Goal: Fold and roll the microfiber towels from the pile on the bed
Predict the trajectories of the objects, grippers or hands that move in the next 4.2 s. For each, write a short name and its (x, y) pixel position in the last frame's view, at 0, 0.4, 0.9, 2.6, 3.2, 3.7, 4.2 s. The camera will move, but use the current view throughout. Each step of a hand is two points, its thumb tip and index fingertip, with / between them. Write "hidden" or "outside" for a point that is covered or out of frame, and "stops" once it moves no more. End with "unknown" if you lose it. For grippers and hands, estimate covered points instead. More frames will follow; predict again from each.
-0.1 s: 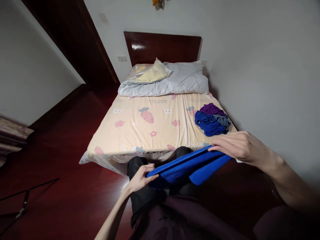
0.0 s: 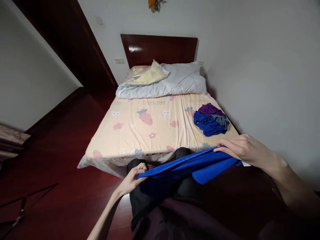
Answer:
blue microfiber towel: (185, 169) (183, 159) (153, 152) (143, 113) (149, 122) (149, 127) (149, 130)
left hand: (151, 172)/(143, 179) (120, 154)/(127, 151) (88, 145)/(95, 143) (92, 109)/(96, 107) (114, 136)/(118, 134) (116, 147)/(119, 147) (114, 152)/(118, 152)

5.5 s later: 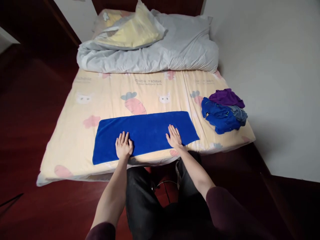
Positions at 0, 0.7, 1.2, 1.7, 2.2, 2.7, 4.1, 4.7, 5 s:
left hand: (130, 140)/(128, 132) (130, 139)/(126, 132) (151, 137)/(149, 129) (107, 143)/(101, 137) (141, 132)/(139, 124) (133, 127)/(131, 120) (126, 142)/(124, 135) stops
right hand: (167, 134)/(168, 126) (183, 133)/(186, 126) (183, 133)/(185, 126) (183, 134)/(185, 126) (184, 134)/(186, 126) (184, 134)/(185, 126) (134, 137)/(133, 128) (165, 121)/(164, 115) (180, 116)/(180, 111)

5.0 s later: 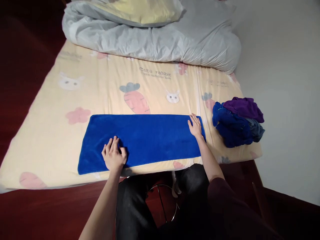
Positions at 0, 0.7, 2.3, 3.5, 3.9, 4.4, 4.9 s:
blue microfiber towel: (147, 140) (147, 140) (147, 140) (154, 138) (157, 142) (170, 199) hidden
left hand: (122, 147)/(119, 137) (123, 147)/(120, 137) (149, 168)/(149, 163) (154, 164)/(156, 161) (154, 169)/(157, 165) (115, 217)/(119, 222) unknown
right hand: (189, 121)/(189, 115) (198, 136)/(198, 128) (149, 117)/(153, 116) (150, 115)/(153, 112) (153, 113)/(153, 109) (173, 93)/(178, 90) unknown

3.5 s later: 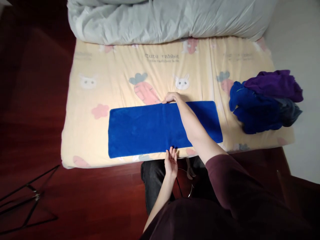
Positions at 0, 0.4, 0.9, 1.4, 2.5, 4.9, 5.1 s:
blue microfiber towel: (165, 128) (167, 126) (168, 135) (152, 165) (193, 169) (169, 132) (168, 131)
left hand: (167, 151)/(170, 148) (168, 155)/(171, 152) (135, 193)/(140, 196) unknown
right hand: (160, 105)/(163, 102) (163, 103)/(162, 99) (177, 79)/(183, 74) unknown

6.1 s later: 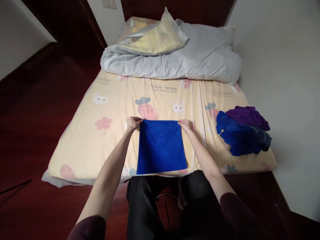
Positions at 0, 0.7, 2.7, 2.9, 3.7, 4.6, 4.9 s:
blue microfiber towel: (162, 146) (162, 143) (163, 144) (164, 144) (166, 151) stops
left hand: (143, 120)/(142, 120) (144, 120)/(144, 120) (141, 168)/(139, 162) unknown
right hand: (177, 122)/(178, 122) (177, 120)/(177, 119) (188, 166)/(186, 159) (188, 166)/(185, 159) (190, 170)/(186, 166) (188, 164)/(185, 160) (186, 163)/(185, 160)

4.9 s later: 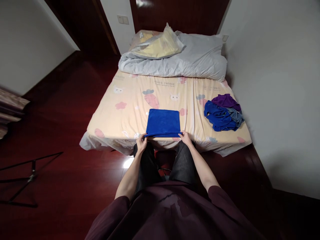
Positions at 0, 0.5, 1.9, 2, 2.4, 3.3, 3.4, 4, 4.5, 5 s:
left hand: (146, 137)/(147, 134) (147, 135)/(147, 135) (148, 137)/(150, 134) (148, 138)/(152, 135) (153, 139)/(153, 134) (147, 139)/(151, 134) (147, 139)/(151, 133) (146, 136)/(147, 133) stops

